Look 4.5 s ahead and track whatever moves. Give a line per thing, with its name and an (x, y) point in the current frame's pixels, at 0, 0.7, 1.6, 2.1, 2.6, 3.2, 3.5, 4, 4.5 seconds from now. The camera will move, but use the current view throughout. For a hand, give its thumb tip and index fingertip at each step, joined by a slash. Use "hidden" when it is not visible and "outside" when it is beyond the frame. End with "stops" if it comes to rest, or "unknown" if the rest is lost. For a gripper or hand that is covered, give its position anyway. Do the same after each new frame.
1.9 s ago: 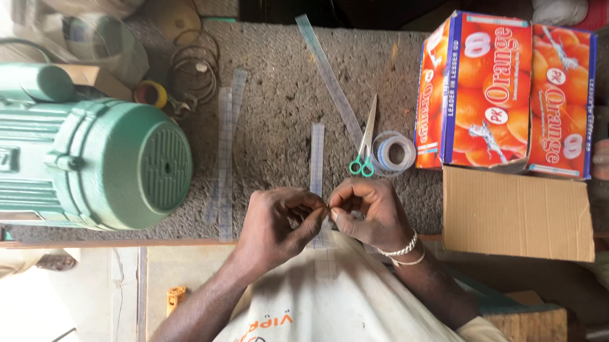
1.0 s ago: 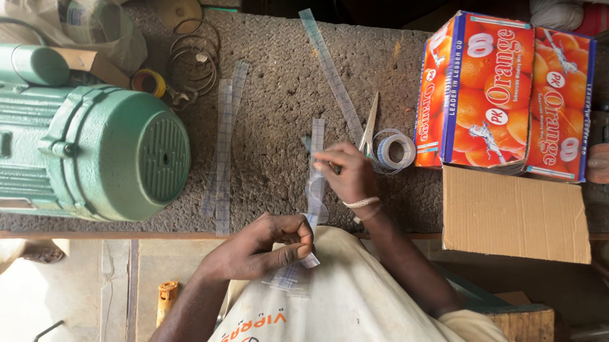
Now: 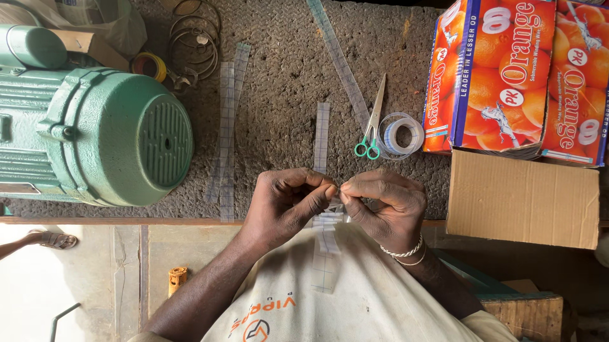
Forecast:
thick bundle of clear grid-printed strips: (327, 223) (331, 222) (296, 255) (318, 235) (322, 239) (314, 235) (296, 221) (284, 253) (311, 237)
thin bunch of clear grid-printed strips: (322, 154) (322, 154) (322, 154) (322, 154) (322, 154) (322, 154) (322, 154) (322, 175) hidden
left hand: (330, 192)/(334, 190) (331, 197)/(332, 190) (318, 214)/(320, 229) (334, 196)/(337, 188) (327, 191)/(333, 189) (329, 195)/(332, 185) (305, 173)/(311, 171) (315, 219)/(315, 229) (337, 192)/(339, 183)
right hand: (344, 194)/(347, 188) (345, 198)/(344, 190) (328, 155)/(339, 129) (348, 192)/(350, 186) (344, 191)/(346, 186) (339, 195)/(340, 188) (350, 180)/(350, 178) (322, 153)/(322, 144) (349, 190)/(353, 181)

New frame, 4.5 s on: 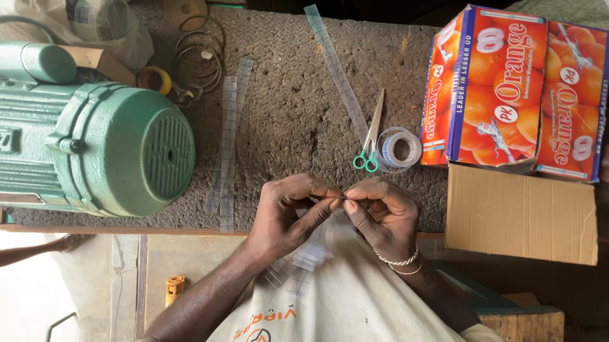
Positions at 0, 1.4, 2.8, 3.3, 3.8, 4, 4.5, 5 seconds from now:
thick bundle of clear grid-printed strips: (309, 249) (302, 259) (320, 160) (320, 154) (312, 159) (315, 160) (297, 145) (314, 169)
left hand: (335, 204)/(337, 195) (326, 207)/(326, 205) (326, 150)/(313, 128) (338, 143)/(320, 118) (320, 133)/(317, 132) (323, 132)/(329, 124) (310, 126)/(307, 123) (325, 186)/(313, 149)
right hand: (348, 202)/(351, 193) (358, 201)/(356, 201) (331, 154)/(337, 130) (314, 157)/(321, 127) (308, 171)/(316, 125) (307, 171)/(307, 141) (299, 204)/(302, 177) (317, 233)/(321, 227)

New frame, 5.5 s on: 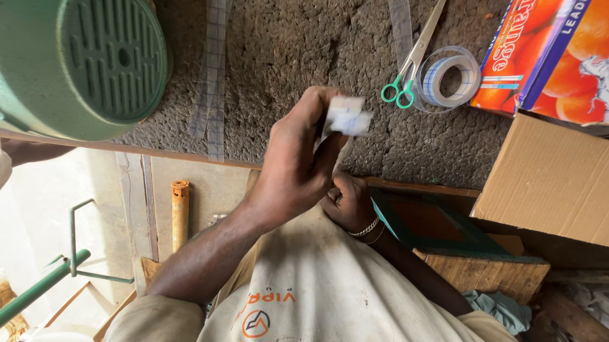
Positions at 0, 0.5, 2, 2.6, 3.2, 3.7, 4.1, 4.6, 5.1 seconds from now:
thick bundle of clear grid-printed strips: (344, 123) (340, 140) (333, 84) stops
thin bunch of clear grid-printed strips: hidden hidden (346, 94) (338, 130) (349, 128) (286, 159) (320, 147) (335, 140) (341, 141)
left hand: (345, 137)/(346, 108) (338, 140)/(344, 118) (344, 95)/(350, 76) (348, 105)/(351, 89) (340, 115)/(350, 104) (294, 117)/(306, 137) (342, 113)/(347, 98) (336, 116)/(342, 101) (333, 121)/(345, 106)
right hand: (316, 189)/(326, 179) (301, 170)/(299, 165) (344, 108)/(375, 70) (360, 106)/(364, 96) (363, 116)/(371, 113) (332, 83)/(335, 72) (347, 121)/(363, 94) (352, 113)/(360, 107) (350, 128)/(361, 118)

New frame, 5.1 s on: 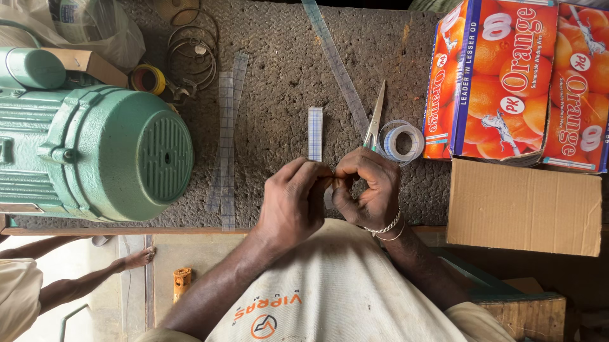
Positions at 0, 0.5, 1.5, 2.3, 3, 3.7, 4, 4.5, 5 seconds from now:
thin bunch of clear grid-printed strips: (329, 197) (315, 207) (325, 217) (309, 222) (312, 225) (326, 206) (325, 212) (301, 206) (301, 242)
left hand: (321, 183)/(327, 171) (305, 192)/(310, 188) (321, 188)/(325, 178) (301, 187)/(304, 181) (322, 191)/(323, 170) (325, 191)/(327, 180) (318, 193)/(324, 185) (290, 188)/(292, 190) (313, 221)/(323, 210)
right hand: (333, 185)/(341, 178) (323, 156)/(319, 141) (336, 183)/(337, 178) (350, 158)/(354, 158) (330, 191)/(344, 161) (336, 189)/(342, 182) (329, 198)/(339, 191) (329, 159)/(332, 151) (334, 180)/(346, 153)

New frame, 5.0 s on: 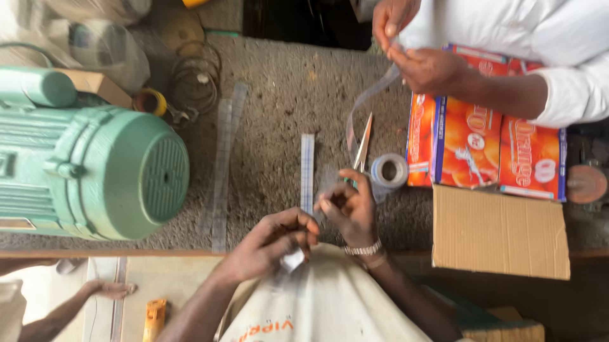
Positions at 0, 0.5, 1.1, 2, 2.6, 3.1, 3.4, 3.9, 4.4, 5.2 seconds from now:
thin bunch of clear grid-printed strips: (293, 264) (315, 248) (317, 255) (292, 265) (312, 260) (320, 252) (316, 261) (308, 267) (306, 271) (329, 264)
left hand: (305, 242)/(315, 232) (319, 216)/(316, 208) (317, 223)/(321, 214) (298, 217)/(307, 230) (323, 221)/(321, 209) (323, 229)/(326, 212) (322, 229)/(324, 213) (333, 272)/(330, 266) (334, 231)/(325, 196) (331, 233)/(335, 224)
right hand: (325, 204)/(336, 178) (329, 218)/(335, 201) (329, 222)/(335, 218) (313, 199)/(318, 186) (335, 214)/(340, 206) (330, 220)/(341, 215) (340, 218)/(347, 217) (306, 190)/(308, 177) (343, 214)/(348, 204) (341, 230)/(347, 226)

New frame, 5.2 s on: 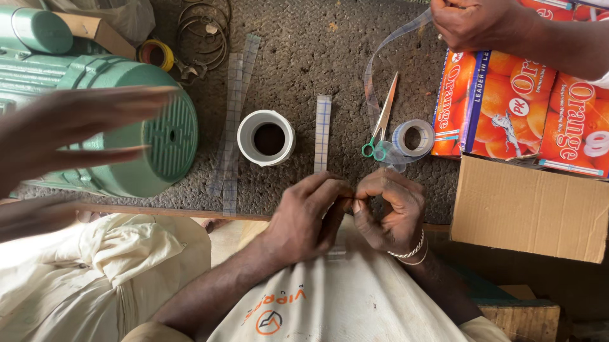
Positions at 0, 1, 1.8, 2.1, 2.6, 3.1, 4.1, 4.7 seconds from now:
thin bunch of clear grid-printed strips: (340, 233) (314, 242) (337, 226) (338, 227) (320, 253) (343, 231) (339, 219) (308, 258)
left hand: (343, 201)/(348, 193) (333, 205)/(326, 189) (335, 196)/(341, 182) (336, 204)/(340, 191) (333, 225)/(329, 227) (341, 183)/(343, 170) (331, 205)/(340, 186) (331, 220)/(330, 232)
right hand: (354, 199)/(360, 195) (335, 171)/(348, 148) (346, 191)/(354, 187) (347, 203)/(357, 199) (320, 149)/(325, 137) (353, 197)/(364, 170) (350, 198)/(360, 195) (326, 158)/(327, 146)

